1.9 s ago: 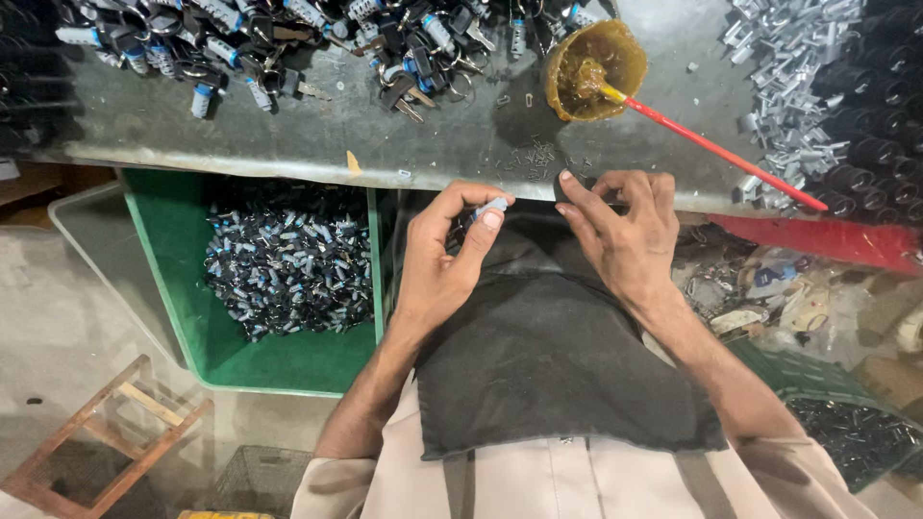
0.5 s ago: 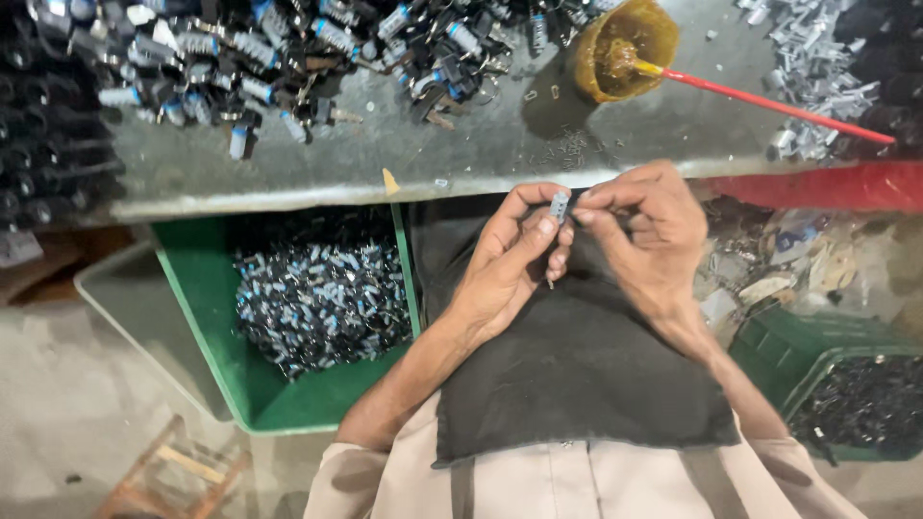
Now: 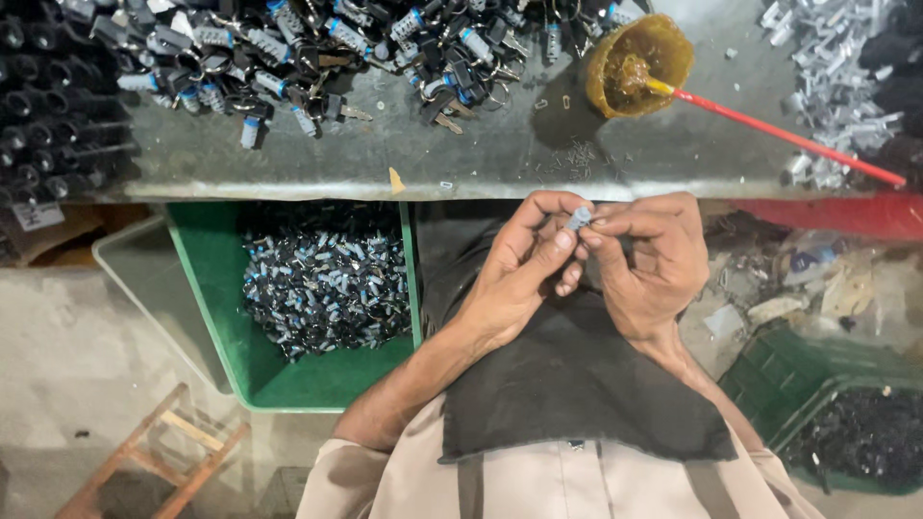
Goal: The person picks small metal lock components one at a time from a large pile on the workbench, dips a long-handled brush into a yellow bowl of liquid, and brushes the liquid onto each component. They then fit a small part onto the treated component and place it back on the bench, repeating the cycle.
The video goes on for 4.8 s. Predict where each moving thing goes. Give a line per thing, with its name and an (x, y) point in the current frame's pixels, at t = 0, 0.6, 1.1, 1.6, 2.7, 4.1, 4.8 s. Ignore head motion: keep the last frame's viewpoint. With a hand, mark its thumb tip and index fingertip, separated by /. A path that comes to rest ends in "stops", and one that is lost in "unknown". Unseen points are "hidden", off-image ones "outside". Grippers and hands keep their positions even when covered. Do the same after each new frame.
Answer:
red long-handled brush: (772, 131) (772, 131) (773, 126) (804, 112) (774, 101) (791, 114) (764, 124)
grey-blue lock cylinder with keys: (577, 222) (594, 227) (601, 165) (587, 130) (588, 207) (590, 124) (493, 236)
left hand: (567, 236)/(580, 214) (587, 240)/(599, 218) (584, 176)/(590, 165) (562, 137)/(584, 128) (575, 222)/(585, 204) (563, 141)/(579, 129) (495, 232)/(503, 205)
right hand: (589, 227)/(609, 225) (602, 229)/(623, 225) (762, 126)/(790, 117) (819, 116)/(801, 106) (598, 218)/(617, 213) (803, 117)/(847, 105) (710, 182)/(719, 154)

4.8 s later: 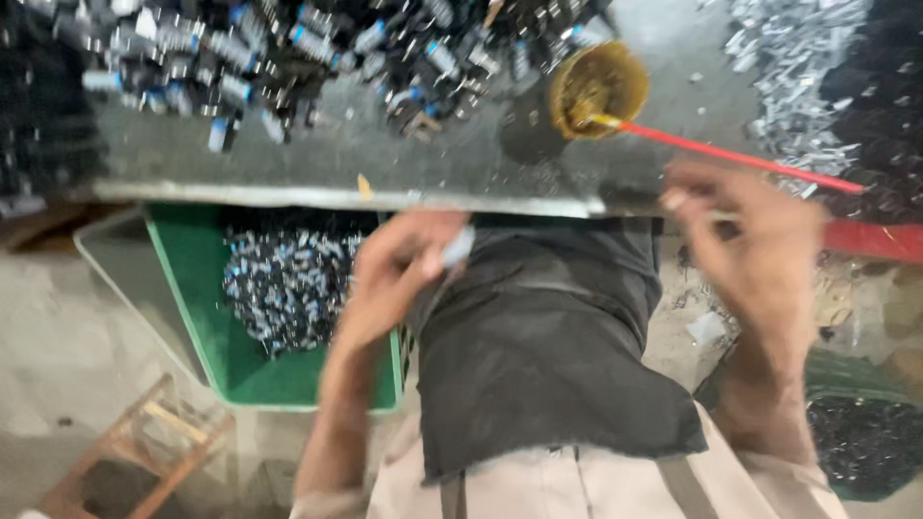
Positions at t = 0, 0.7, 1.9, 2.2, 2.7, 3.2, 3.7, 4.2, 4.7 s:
red long-handled brush: (725, 153) (725, 153) (725, 153) (725, 153) (725, 153) (751, 148) (748, 134) (726, 111) (726, 111)
grey-blue lock cylinder with keys: hidden hidden (505, 227) (518, 229) (528, 241) (546, 152) (551, 156) hidden hidden
grey-blue lock cylinder with keys: hidden hidden (423, 142) (423, 142) (423, 142) (423, 142) (423, 142) (423, 142) (397, 167)
left hand: (457, 245)/(468, 219) (424, 93)/(431, 69) (499, 231)/(523, 199) (512, 238)/(535, 209) (516, 246)/(543, 227) (526, 165)/(540, 151) (524, 171)/(544, 164) (323, 263)/(315, 254) (410, 169)/(389, 158)
right hand: (673, 202)/(681, 175) (623, 226)/(623, 216) (537, 233)/(552, 224) (535, 241)/(546, 233) (535, 249)/(557, 237) (744, 147)/(747, 141) (775, 133)/(760, 128) (594, 233)/(598, 194) (622, 223)/(631, 225)

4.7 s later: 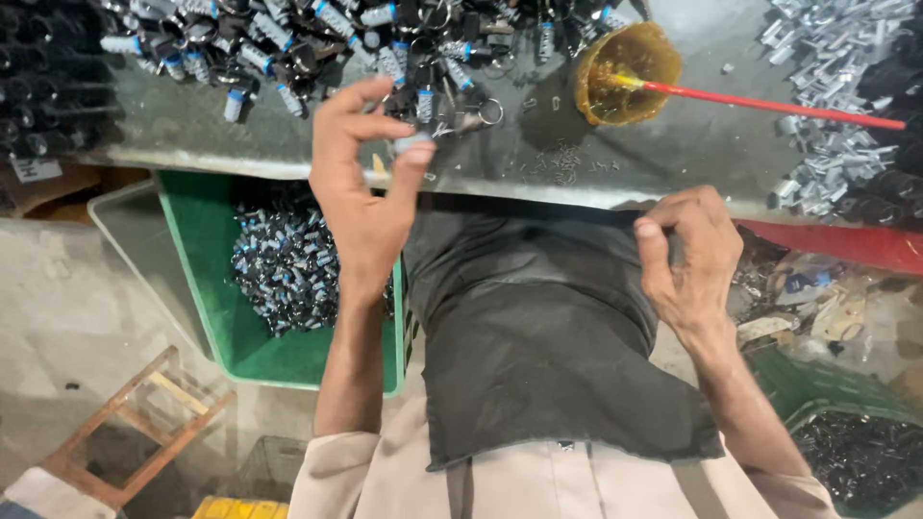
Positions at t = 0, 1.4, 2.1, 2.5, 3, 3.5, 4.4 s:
red long-handled brush: (756, 104) (774, 123) (741, 131) stops
grey-blue lock cylinder with keys: (414, 143) (567, 124) hidden hidden hidden hidden hidden
grey-blue lock cylinder with keys: (424, 105) (424, 105) (424, 105) (424, 105) (426, 97) (340, 172) (523, 199)
left hand: (427, 147)/(406, 134) (541, 131)/(561, 124) (351, 262)/(350, 243) (450, 126)/(429, 110) (457, 101)/(427, 97) (348, 142)/(404, 141) (517, 224)/(533, 195)
right hand: (638, 218)/(648, 219) (793, 133)/(791, 125) (556, 196)/(556, 151) (504, 180)/(520, 120) (495, 172)/(509, 114) (501, 209)/(495, 193) (658, 170)/(673, 148)

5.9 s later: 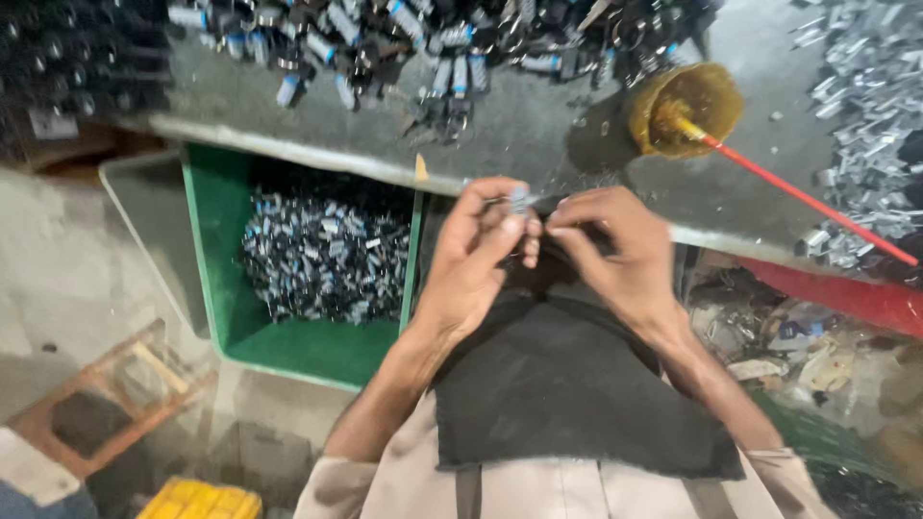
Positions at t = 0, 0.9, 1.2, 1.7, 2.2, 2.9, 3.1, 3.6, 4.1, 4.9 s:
red long-handled brush: (790, 190) (802, 193) (817, 191) (778, 195) (778, 195) (778, 195) (778, 195) (778, 195) (778, 195) (786, 194)
grey-blue lock cylinder with keys: (518, 203) (597, 190) (623, 148) hidden hidden hidden hidden hidden hidden hidden
grey-blue lock cylinder with keys: hidden hidden hidden hidden hidden (551, 218) (538, 226) (538, 180) (559, 208) (593, 186)
left hand: (513, 220)/(517, 195) (571, 205)/(579, 190) (587, 160)/(604, 158) (422, 217)/(417, 201) (520, 93)/(522, 79) (577, 217)/(578, 230) (573, 238)/(569, 242) (555, 176)/(537, 179) (554, 216)/(569, 197) (574, 200)/(584, 183)
right hand: (556, 224)/(561, 211) (756, 186)/(803, 166) (821, 197)/(814, 189) (642, 226)/(645, 196) (524, 221)/(542, 164) (595, 239)/(615, 231) (578, 247)/(592, 237) (562, 211)/(574, 207) (573, 221)/(588, 213) (746, 191)/(779, 184)

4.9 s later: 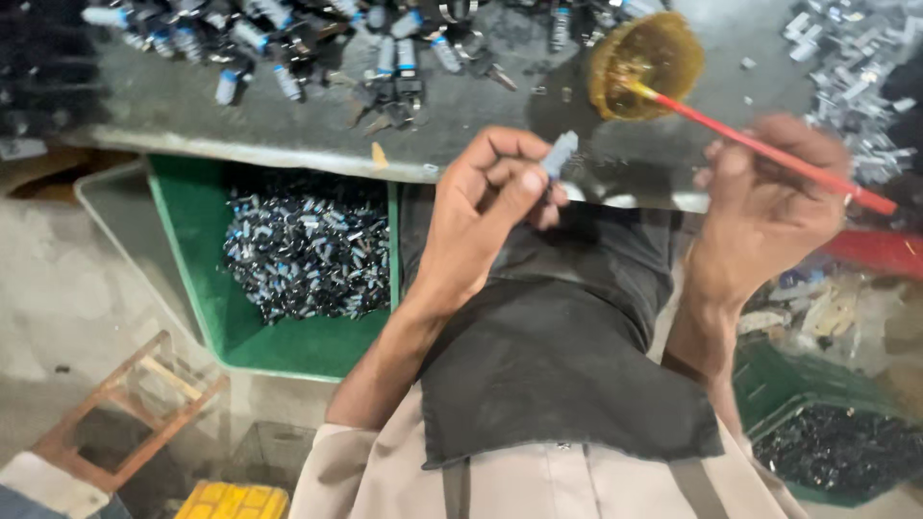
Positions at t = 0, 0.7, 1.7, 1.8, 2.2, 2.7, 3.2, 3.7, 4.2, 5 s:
red long-handled brush: (759, 146) (768, 122) (768, 122) (768, 122) (768, 122) (768, 122) (785, 117) (795, 134) (760, 130) (760, 130)
grey-blue lock cylinder with keys: (557, 157) (498, 222) hidden hidden hidden hidden hidden hidden hidden hidden
grey-blue lock cylinder with keys: (444, 53) (444, 53) (447, 142) (512, 177) (537, 191) (545, 194) (581, 125) (589, 119) (457, 264) hidden
left hand: (537, 175)/(548, 155) (496, 227)/(525, 216) (427, 130)/(451, 123) (502, 183)/(525, 158) (525, 204)/(545, 183) (529, 199)/(553, 184) (553, 140)/(571, 129) (556, 131)/(579, 123) (455, 270)/(466, 249) (439, 87)/(422, 72)
right hand: (719, 147)/(753, 135) (659, 178)/(661, 153) (534, 196)/(537, 185) (553, 197)/(574, 187) (550, 203)/(571, 193) (552, 204)/(577, 196) (770, 125)/(780, 116) (817, 138)/(806, 138) (599, 198)/(594, 171) (510, 201)/(506, 182)

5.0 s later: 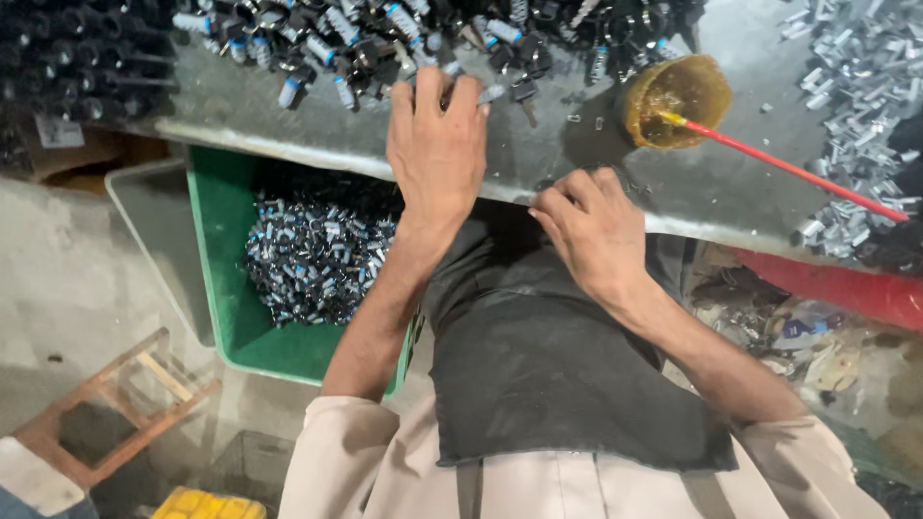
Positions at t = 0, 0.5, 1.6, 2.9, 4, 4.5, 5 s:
red long-handled brush: (780, 166) (780, 166) (780, 166) (812, 177) (756, 134) hidden hidden
grey-blue lock cylinder with keys: hidden (546, 215) (546, 215) (617, 135) hidden hidden hidden
left hand: (482, 108)/(470, 93) (576, 223)/(579, 228) (540, 221)/(552, 203) (587, 150)/(605, 140) (463, 83)/(450, 59) (503, 132)/(535, 132) (578, 168)/(568, 134)
right hand: (536, 219)/(535, 200) (584, 242)/(604, 232) (584, 217)/(592, 223) (848, 178)/(834, 179) (547, 211)/(547, 163) (584, 192)/(588, 184) unknown

